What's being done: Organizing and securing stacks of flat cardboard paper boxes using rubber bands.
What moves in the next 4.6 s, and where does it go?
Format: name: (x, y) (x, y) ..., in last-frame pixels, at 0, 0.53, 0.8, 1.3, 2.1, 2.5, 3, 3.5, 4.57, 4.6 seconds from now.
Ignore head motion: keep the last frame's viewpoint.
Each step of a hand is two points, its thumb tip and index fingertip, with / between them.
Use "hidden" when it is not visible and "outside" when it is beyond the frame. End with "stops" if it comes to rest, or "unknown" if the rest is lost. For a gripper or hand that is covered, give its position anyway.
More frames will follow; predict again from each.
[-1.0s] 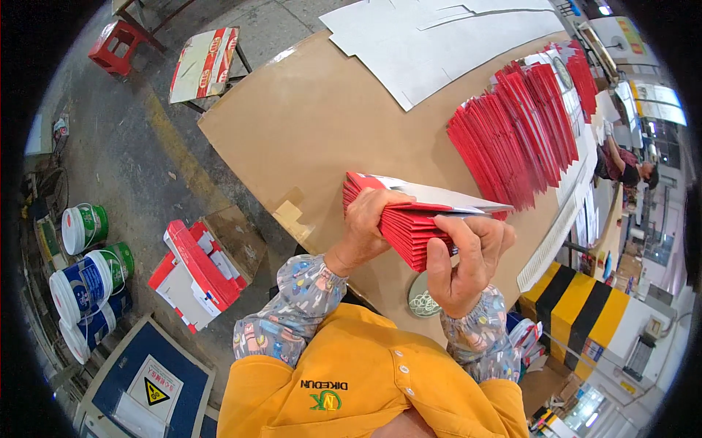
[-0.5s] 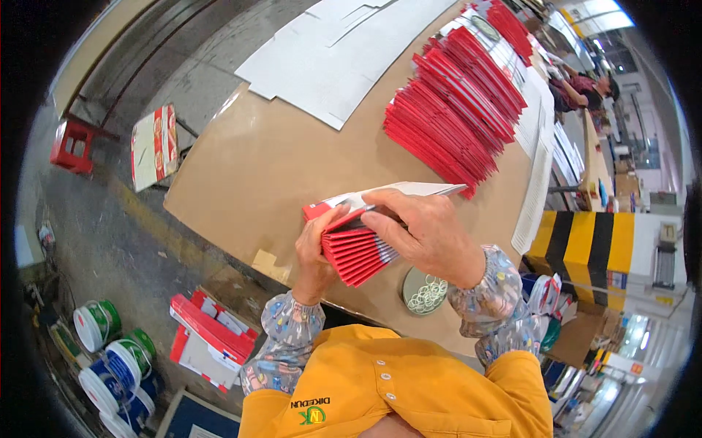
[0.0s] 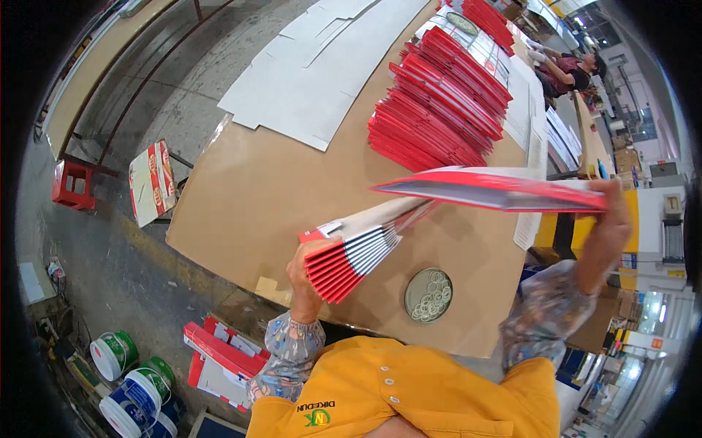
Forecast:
bundle of flat red-and-white boxes: (360, 243) (356, 246) (350, 243) (351, 247) (329, 225) (328, 225) (337, 252) (332, 255) (339, 253) (340, 256)
single flat red-and-white box: (499, 189) (482, 88) (455, 107) stops
left hand: (330, 257)/(327, 245) (341, 267)/(334, 255) (343, 268)/(329, 252) (343, 263)/(328, 246) (287, 215)/(283, 214) (290, 220)/(283, 219) (295, 231)/(292, 231) (294, 237)/(294, 236) (343, 279)/(297, 243) (344, 279)/(299, 244)
right hand: (604, 182)/(587, 179) (403, 68)/(409, 70) (384, 73)/(389, 69) (361, 252)/(364, 228) (315, 286)/(314, 251) (317, 285)/(315, 256) (263, 215)/(264, 199) (244, 211)/(251, 208) (341, 263)/(343, 242) (342, 264)/(345, 243)

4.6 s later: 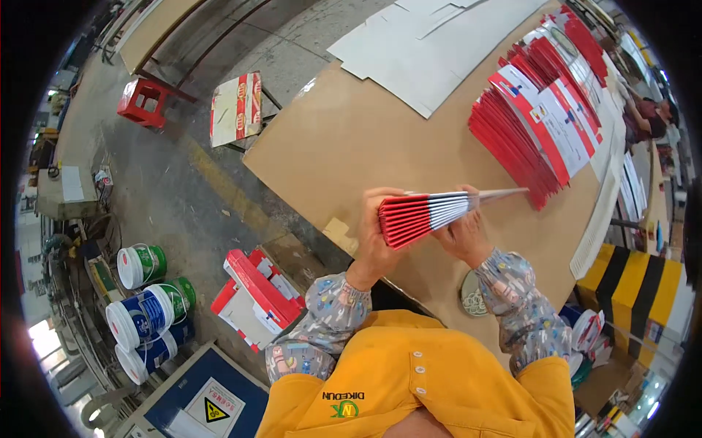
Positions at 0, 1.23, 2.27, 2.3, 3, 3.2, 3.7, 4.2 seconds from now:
bundle of flat red-and-white boxes: (429, 212) (423, 229) (441, 240) (441, 239) (427, 234) (435, 231) (443, 233) (372, 279)
pale rubber band: hidden hidden (440, 202) (435, 203) (411, 225) (420, 229) (425, 217) (324, 207)
left hand: (429, 235)/(396, 186) (392, 242)/(376, 218) (432, 260)/(423, 220) (436, 261)/(428, 224) (440, 249)/(438, 209) (443, 245)/(441, 205) (452, 246)/(443, 209) (360, 302)/(341, 268)
right hand: (425, 223)/(434, 204) (479, 280)/(482, 280) (455, 200)/(458, 204) (450, 202)/(453, 206) (434, 256)/(416, 256) (475, 283)/(457, 284) (501, 222)/(511, 193) (388, 228)/(378, 202)

